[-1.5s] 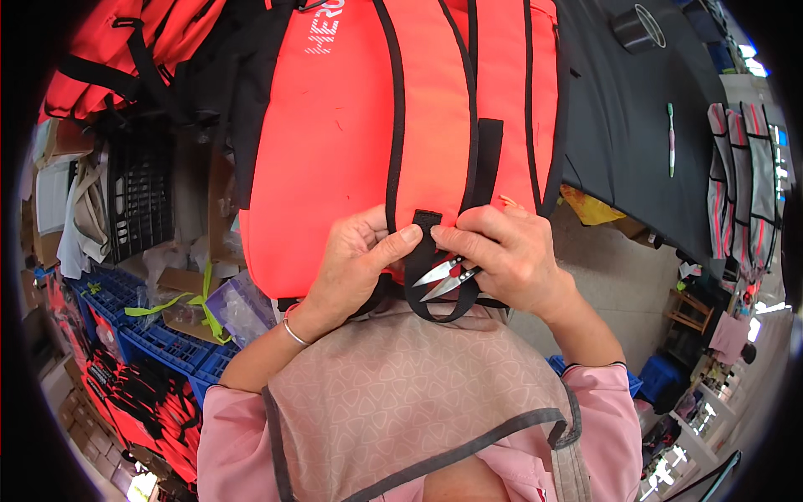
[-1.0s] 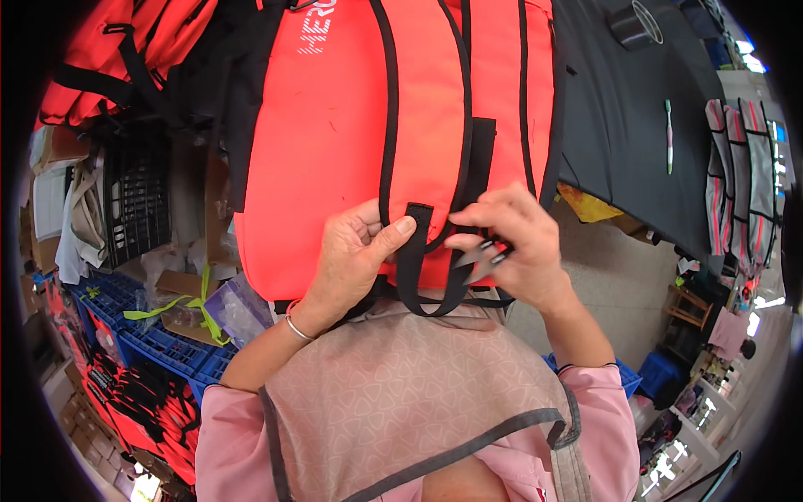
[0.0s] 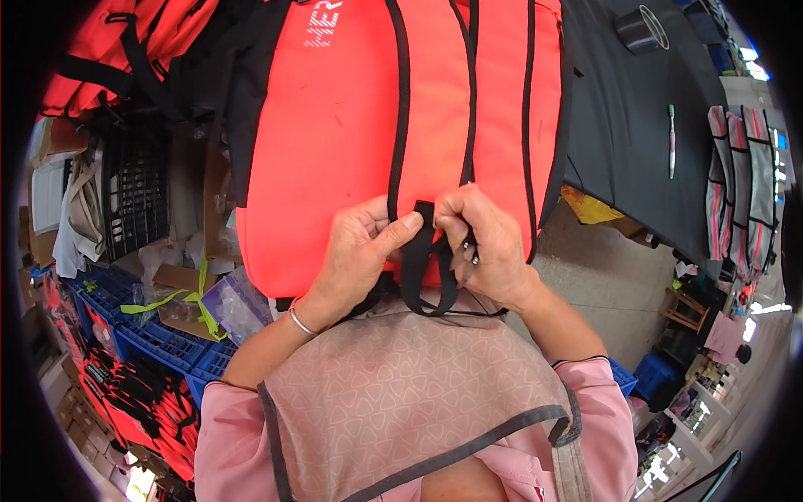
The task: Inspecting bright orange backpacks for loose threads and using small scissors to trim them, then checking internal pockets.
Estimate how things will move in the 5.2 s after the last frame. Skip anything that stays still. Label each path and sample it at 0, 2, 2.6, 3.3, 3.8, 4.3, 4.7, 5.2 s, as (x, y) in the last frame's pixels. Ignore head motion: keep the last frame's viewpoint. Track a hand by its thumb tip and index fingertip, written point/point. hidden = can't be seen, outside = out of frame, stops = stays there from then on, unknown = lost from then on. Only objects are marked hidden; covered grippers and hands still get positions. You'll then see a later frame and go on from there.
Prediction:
bright orange backpack: (399, 132) (413, 105) stops
small thread scissors with orange cord: (470, 245) (630, 109) stops
green and white toothbrush: (671, 142) (663, 78) (521, 21) (495, 9) (495, 13) outside outside outside
left hand: (416, 216)/(427, 211) (477, 99)/(486, 39) (485, 103)/(492, 53) (484, 104)/(499, 56) (436, 48)/outside (375, 89)/(371, 23) (379, 88)/(375, 26) (382, 85)/(377, 25)
right hand: (447, 217)/(446, 218) (659, 102)/(658, 97) (548, 33)/(553, 32) (529, 21)/(535, 23) (522, 27)/(529, 27) (491, 14)/(495, 10) (480, 8)/(490, 8) outside

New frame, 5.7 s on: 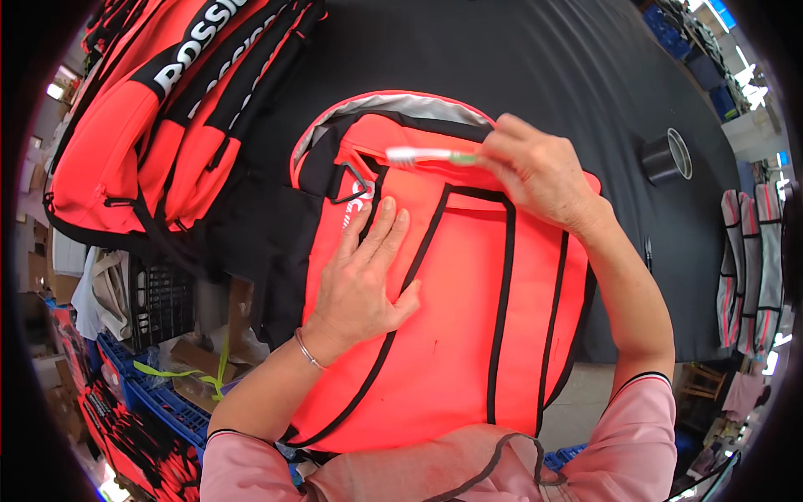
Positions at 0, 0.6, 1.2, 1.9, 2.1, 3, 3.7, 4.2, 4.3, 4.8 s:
bright orange backpack: (439, 291) (439, 295) (413, 282) (121, 318) (86, 357) (161, 257) (422, 153) (236, 20) hidden (168, 54)
green and white toothbrush: (445, 157) (502, 185) (684, 261) stops
left hand: (408, 283)/(404, 215) (377, 271)/(377, 208) (272, 273)/(235, 241) unknown
right hand: (484, 161)/(489, 158) (532, 200)/(540, 194) (611, 278)/(612, 266) unknown

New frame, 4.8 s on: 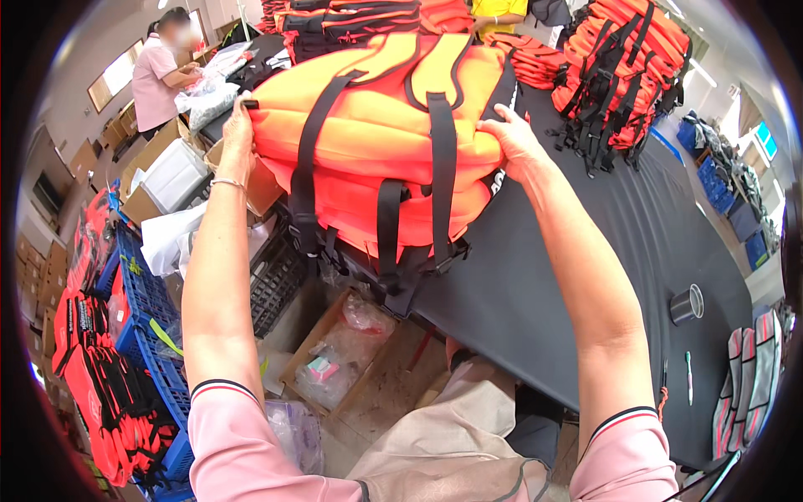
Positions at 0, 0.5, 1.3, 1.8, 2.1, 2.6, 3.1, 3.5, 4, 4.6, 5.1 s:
bright orange backpack: (383, 107) (371, 109) (365, 73) (382, 91) (426, 78) stops
inside-out backpack with pale lining: (748, 383) (748, 383) (748, 383) (748, 383) (748, 383) (748, 383) (740, 409) (732, 430) (719, 396) (739, 393) (739, 393)
inside-out backpack with pale lining: (729, 393) (729, 393) (729, 393) (729, 393) (729, 393) (729, 393) (718, 428) (720, 418) (701, 413) (707, 398) (707, 398)
left hand: (234, 87)/(248, 110) (236, 80)/(250, 98) (392, 240)/(407, 218) (370, 229)/(381, 212) (464, 345)/(471, 339) (589, 410)/(601, 409) (584, 413)/(593, 401) (584, 412)/(593, 401) (592, 409)/(605, 399) (600, 403)/(610, 394) (598, 401)/(610, 393)
right hand: (472, 117)/(489, 101) (473, 104)/(486, 95) (482, 27)/(476, 26) (446, 138)/(453, 130) (627, 201)/(637, 186) (707, 402)/(707, 400) (723, 410)/(729, 409) (723, 401)/(723, 405) (698, 417)/(700, 415) unknown

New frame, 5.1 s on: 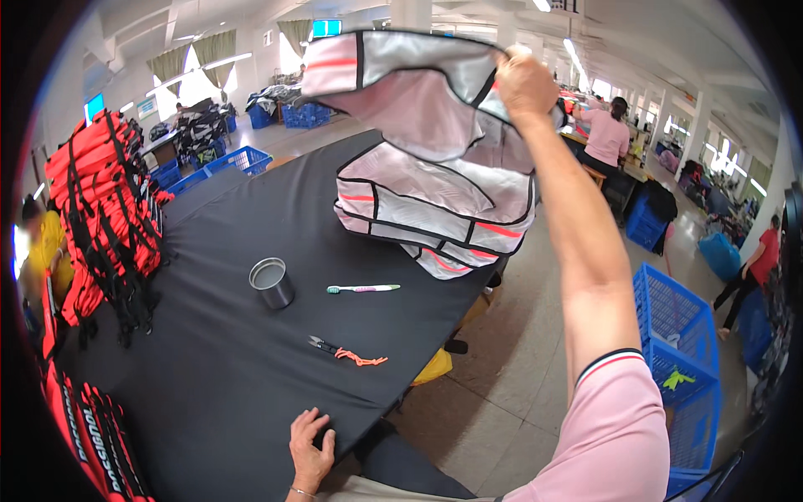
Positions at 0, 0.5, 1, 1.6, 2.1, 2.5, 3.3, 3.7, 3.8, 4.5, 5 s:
inside-out backpack with pale lining: (420, 94) (130, 156) hidden (147, 483) outside hidden outside hidden hidden (174, 478) (207, 467)
left hand: (331, 435)/(327, 420) (189, 404)/(183, 378) unknown
right hand: (491, 55)/(501, 61) outside/(336, 3) (131, 213)/(135, 230) (249, 417)/(249, 414) (191, 469)/(195, 457) (184, 478)/(159, 459) (195, 441)/(198, 431) outside/(164, 470) (163, 488)/(154, 464) outside (336, 336)/(341, 329)

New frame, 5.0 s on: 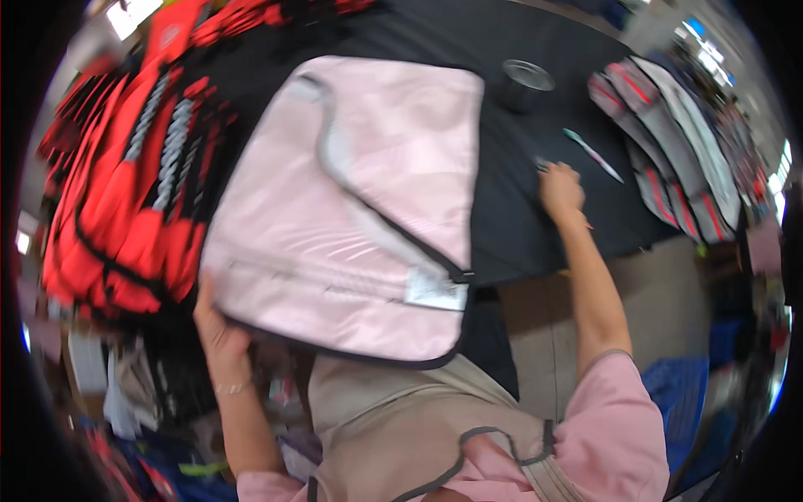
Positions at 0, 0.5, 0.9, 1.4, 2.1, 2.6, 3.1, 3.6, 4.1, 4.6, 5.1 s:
small thread scissors with orange cord: (543, 166) (456, 133) (345, 284) (319, 311) (347, 255) (346, 254) (405, 303) (404, 305) (407, 304) (410, 251) (445, 306)
inside-out backpack with pale lining: (351, 207) (373, 240) (369, 244) (369, 240) (374, 237) (379, 235) (385, 230) (390, 232) (386, 234) (389, 231) (395, 227)
left hand: (213, 270)/(230, 255) (296, 318)/(301, 292) (332, 319)/(335, 277) (350, 320)/(343, 275) (332, 327)/(338, 296) (384, 327)/(374, 305) (380, 322)/(382, 290) (387, 322)/(385, 290) (385, 324)/(386, 291) (408, 341)/(419, 317) (399, 298)/(410, 276)
right hand: (545, 172)/(550, 171) (466, 150)/(458, 141) (371, 278)/(363, 251) (360, 301)/(344, 283) (361, 252)/(362, 239) (349, 253)/(351, 238) (422, 310)/(424, 290) (418, 307)/(423, 292) (421, 307)/(425, 294) (419, 252)/(414, 246) (450, 311)/(459, 291)

